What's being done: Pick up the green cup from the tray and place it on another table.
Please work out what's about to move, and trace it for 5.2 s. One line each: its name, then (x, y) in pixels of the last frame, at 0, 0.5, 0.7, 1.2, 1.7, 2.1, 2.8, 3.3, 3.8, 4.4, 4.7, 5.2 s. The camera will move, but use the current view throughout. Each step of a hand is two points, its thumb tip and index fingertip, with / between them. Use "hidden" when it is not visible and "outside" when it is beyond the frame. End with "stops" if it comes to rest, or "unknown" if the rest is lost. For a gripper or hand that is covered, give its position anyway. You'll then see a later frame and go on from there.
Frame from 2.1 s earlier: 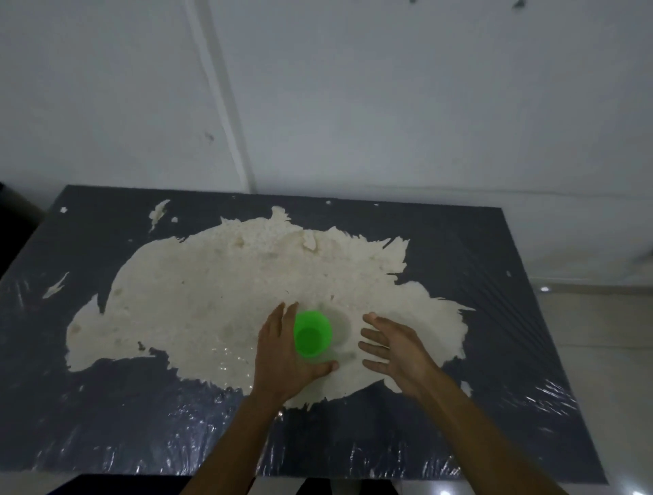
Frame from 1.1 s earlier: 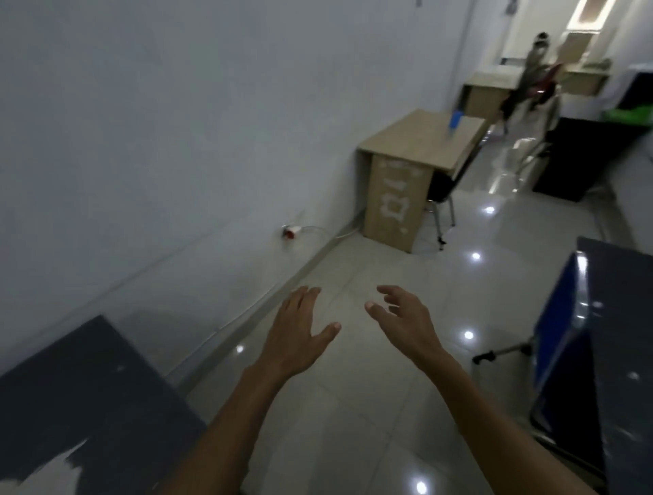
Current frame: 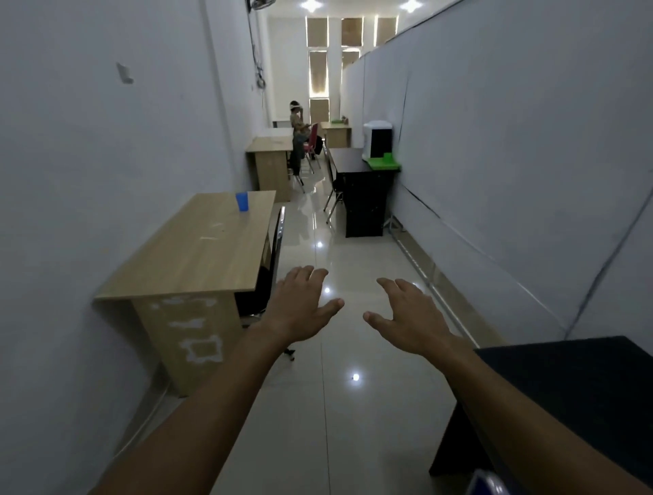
green plastic cup: (388, 158) (388, 158) (388, 158) (388, 158) (388, 158) (388, 158) (388, 158) (388, 158) (387, 158) (387, 159) (386, 154) (395, 146)
left hand: (341, 298)/(323, 268) (341, 213)/(332, 200) (337, 196)/(330, 185) (345, 173)/(341, 166) (357, 153)/(353, 148) (360, 145)/(357, 141) (370, 137)/(368, 134) (376, 140)/(375, 139) (379, 150)/(378, 149) (379, 150)/(378, 151) (383, 142)/(384, 149) (391, 135)/(393, 144)
right hand: (364, 311)/(381, 275) (358, 211)/(369, 194) (352, 193)/(362, 180) (357, 170)/(366, 163) (366, 153)/(373, 148) (368, 144)/(374, 141) (376, 137)/(382, 134) (380, 143)/(385, 141) (381, 151)/(389, 152) (381, 151)/(388, 153) (381, 147)/(388, 147) (387, 137)/(396, 137)

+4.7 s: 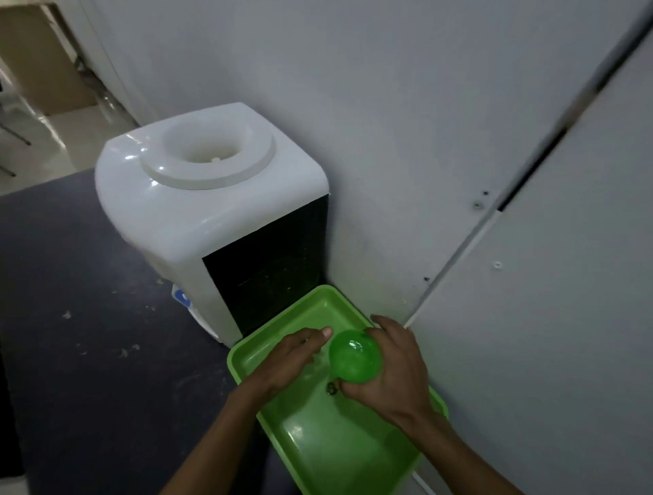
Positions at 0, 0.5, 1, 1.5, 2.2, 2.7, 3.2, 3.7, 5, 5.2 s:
green plastic cup: (355, 357) (525, 482) outside hidden hidden hidden hidden hidden hidden hidden
left hand: (330, 327)/(331, 333) outside/(510, 484) unknown
right hand: (338, 386)/(361, 338) outside/(583, 494) unknown

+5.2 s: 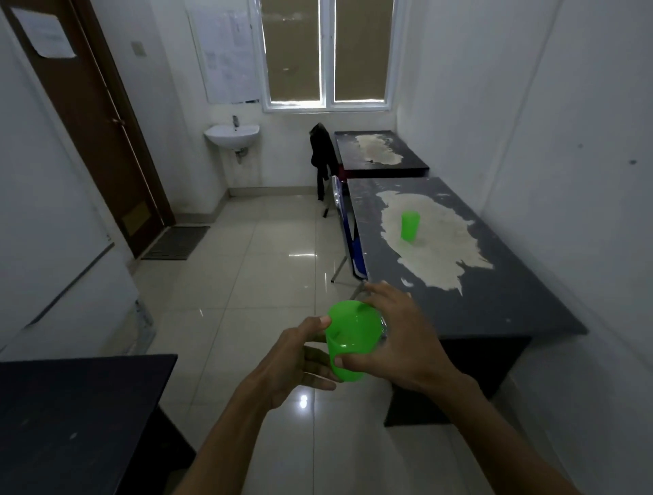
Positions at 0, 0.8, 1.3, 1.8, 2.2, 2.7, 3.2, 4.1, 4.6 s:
green plastic cup: (354, 336) (304, 193) (296, 157) (300, 138) (299, 124) (308, 116) (326, 110) (354, 118) (366, 130)
left hand: (330, 321)/(341, 338) (292, 188)/(300, 200) (287, 152)/(292, 163) (293, 134)/(298, 144) (294, 119)/(298, 131) (304, 113)/(307, 122) (322, 108)/(325, 114) (353, 116)/(354, 122) (367, 129)/(367, 131)
right hand: (338, 360)/(353, 298) (296, 197)/(306, 182) (290, 158)/(297, 148) (296, 139)/(302, 130) (294, 125)/(302, 119) (303, 115)/(311, 111) (321, 111)/(329, 106) (348, 116)/(359, 115) (362, 128)/(372, 129)

